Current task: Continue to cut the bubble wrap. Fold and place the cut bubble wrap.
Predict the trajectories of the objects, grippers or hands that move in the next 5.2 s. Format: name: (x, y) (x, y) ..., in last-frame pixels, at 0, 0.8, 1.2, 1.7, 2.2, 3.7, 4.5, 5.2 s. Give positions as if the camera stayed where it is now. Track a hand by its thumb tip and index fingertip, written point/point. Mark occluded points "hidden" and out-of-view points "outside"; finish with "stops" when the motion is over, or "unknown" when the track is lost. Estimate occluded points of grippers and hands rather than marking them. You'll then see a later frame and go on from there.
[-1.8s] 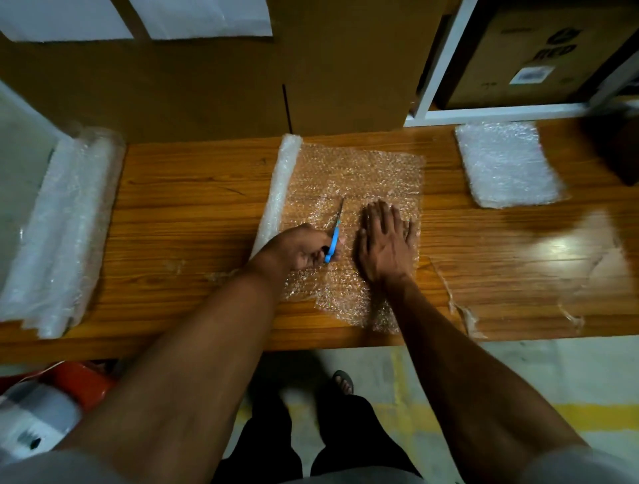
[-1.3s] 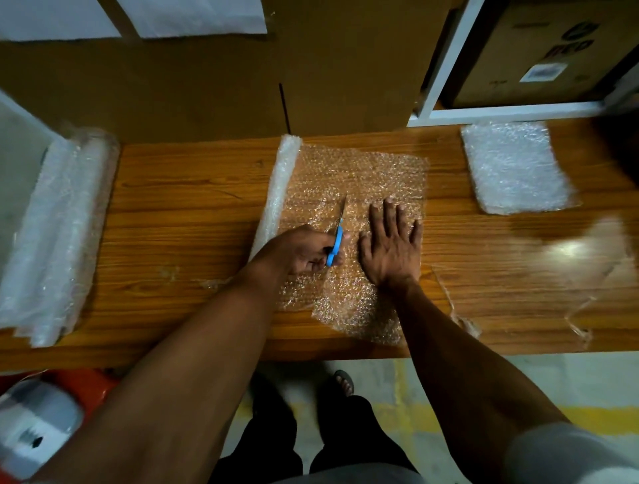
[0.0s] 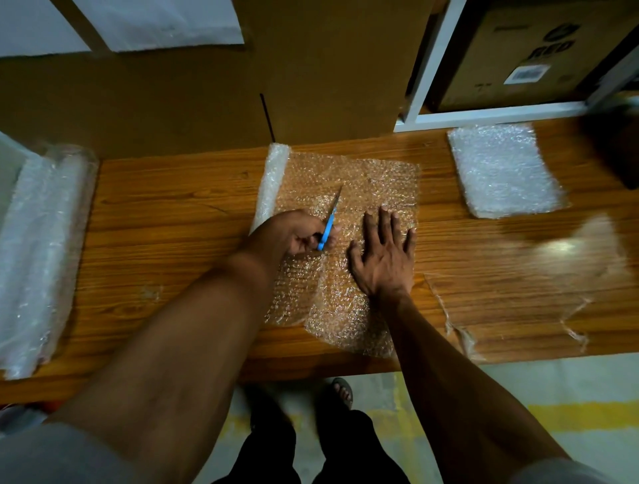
blue-handled scissors: (329, 221) (336, 204) (342, 194) (337, 180) (334, 176) (300, 221) stops
cut bubble wrap sheet: (367, 252) (367, 252) (367, 252) (367, 252) (367, 252) (379, 269) (387, 256) (411, 191)
left hand: (339, 229)/(336, 237) (340, 213)/(344, 215) (353, 192)/(348, 211) (341, 186)/(345, 190) (321, 190)/(332, 193) (349, 251)/(344, 250) (365, 219)/(370, 196) (372, 143)/(383, 129)
right hand: (354, 241)/(373, 212) (354, 240)/(375, 211) (354, 240)/(375, 211) (355, 240)/(374, 210) (355, 240)/(375, 211) (415, 259)/(434, 261) (455, 225)/(449, 216) (501, 154)/(510, 128)

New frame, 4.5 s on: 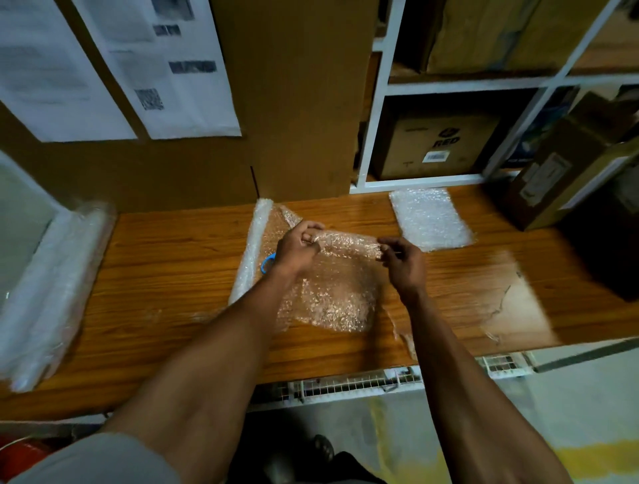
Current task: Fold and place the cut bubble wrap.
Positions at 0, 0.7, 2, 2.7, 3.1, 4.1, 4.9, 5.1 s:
cut bubble wrap sheet: (341, 274) (349, 223) (369, 204) (417, 178) (419, 173) (419, 165) (425, 164) (424, 168)
left hand: (322, 245)/(325, 228) (319, 191)/(325, 182) (338, 154)/(338, 165) (408, 154)/(387, 161) (411, 150)/(401, 156) (403, 137)/(382, 152) (405, 146)/(399, 147) (400, 143)/(398, 144)
right hand: (384, 247)/(380, 242) (395, 196)/(400, 182) (397, 182)/(400, 189) (447, 160)/(450, 165) (452, 152)/(444, 167) (446, 137)/(447, 146) (447, 134)/(448, 144) (441, 153)/(445, 152)

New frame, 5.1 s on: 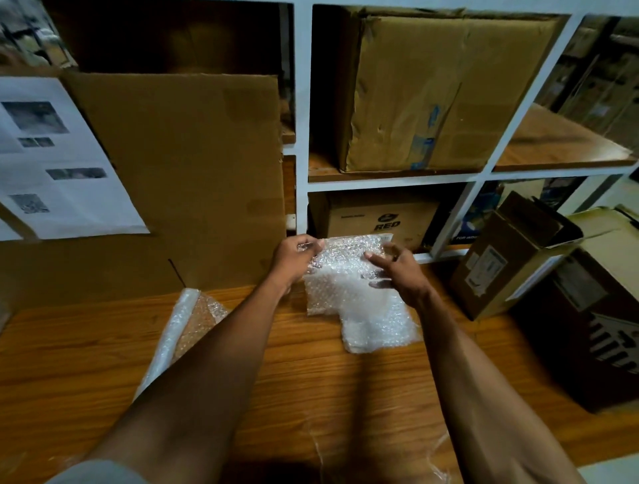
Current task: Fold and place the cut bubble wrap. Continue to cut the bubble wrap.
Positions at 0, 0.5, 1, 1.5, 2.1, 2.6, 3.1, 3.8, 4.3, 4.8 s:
cut bubble wrap sheet: (346, 273) (365, 294) (372, 307) (370, 310) (372, 311) (372, 310) (369, 312) (374, 309) stops
left hand: (323, 242)/(322, 242) (352, 287)/(336, 278) (359, 295)/(342, 293) (340, 288)/(331, 291) (342, 296)/(335, 292) (371, 296)/(360, 273) (374, 307)/(354, 280) (283, 330)/(283, 319) (185, 374)/(187, 364) (177, 374)/(171, 368)
right hand: (365, 256)/(375, 249) (388, 271)/(388, 276) (395, 285)/(395, 281) (401, 284)/(399, 282) (406, 290)/(404, 286) (383, 294)/(379, 274) (377, 290)/(388, 274) (316, 338)/(316, 328) (206, 366)/(226, 360) (211, 374)/(221, 374)

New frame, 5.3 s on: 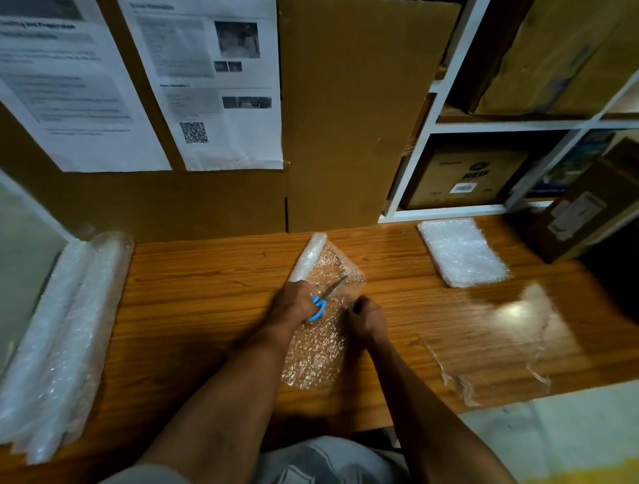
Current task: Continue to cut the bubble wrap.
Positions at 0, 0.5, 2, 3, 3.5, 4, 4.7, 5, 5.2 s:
blue-handled scissors: (323, 298) (335, 299) (315, 324) (291, 397) (287, 422) (297, 408) (301, 394) (305, 385) (307, 378)
cut bubble wrap sheet: (332, 317) (342, 323) (366, 319) stops
left hand: (318, 307)/(307, 299) (334, 313)/(325, 310) (318, 344)/(309, 338) (298, 407)/(294, 416) (288, 433)/(278, 448) (304, 412)/(305, 420) (307, 417)/(300, 414) (308, 402)/(309, 407) (307, 386)/(312, 393)
right hand: (345, 308)/(352, 312) (360, 314)/(366, 321) (404, 335)/(401, 332) (334, 379)/(335, 370) (341, 361)/(348, 363) (336, 375)/(334, 368) (331, 380)/(342, 343) (330, 370)/(340, 339) (333, 374)/(342, 340)

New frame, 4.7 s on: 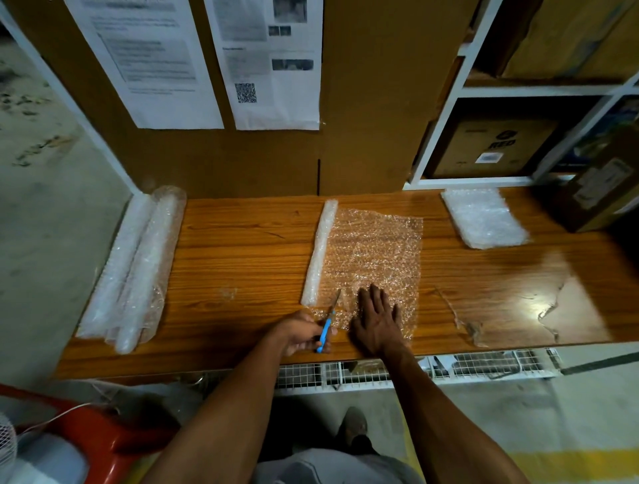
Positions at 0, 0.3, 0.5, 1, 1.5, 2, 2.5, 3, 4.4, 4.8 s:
blue-handled scissors: (327, 323) (332, 316) (333, 311) (335, 310) (341, 303) (343, 299) (350, 293) (354, 288) (361, 273) (353, 277)
left hand: (333, 337)/(327, 338) (334, 326)/(335, 331) (334, 314)/(337, 321) (334, 319)/(335, 318) (343, 309)/(343, 318) (345, 305)/(349, 309) (354, 301)/(356, 304) (356, 296)/(361, 300) (371, 282)/(364, 288) (354, 289)/(359, 289)
right hand: (354, 315)/(364, 287) (353, 306)/(364, 283) (356, 310)/(364, 284) (354, 310)/(364, 284) (358, 303)/(369, 277) (356, 307)/(367, 270) (358, 311)/(371, 269) (368, 285)/(376, 262) (374, 290)/(381, 265) (378, 286)/(386, 262)

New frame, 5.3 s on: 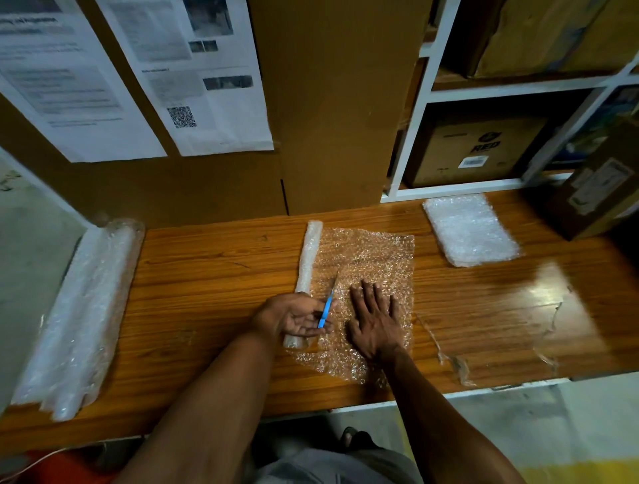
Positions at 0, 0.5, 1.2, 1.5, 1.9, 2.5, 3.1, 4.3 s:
blue-handled scissors: (329, 301) (325, 299) (336, 283) (333, 283) (336, 282) (335, 272) (341, 260) (339, 241)
left hand: (335, 308)/(333, 320) (327, 310)/(328, 314) (340, 291)/(342, 296) (337, 295)/(339, 298) (343, 286)/(342, 297) (343, 279)/(341, 285) (350, 263)/(346, 272) (343, 249)/(344, 253)

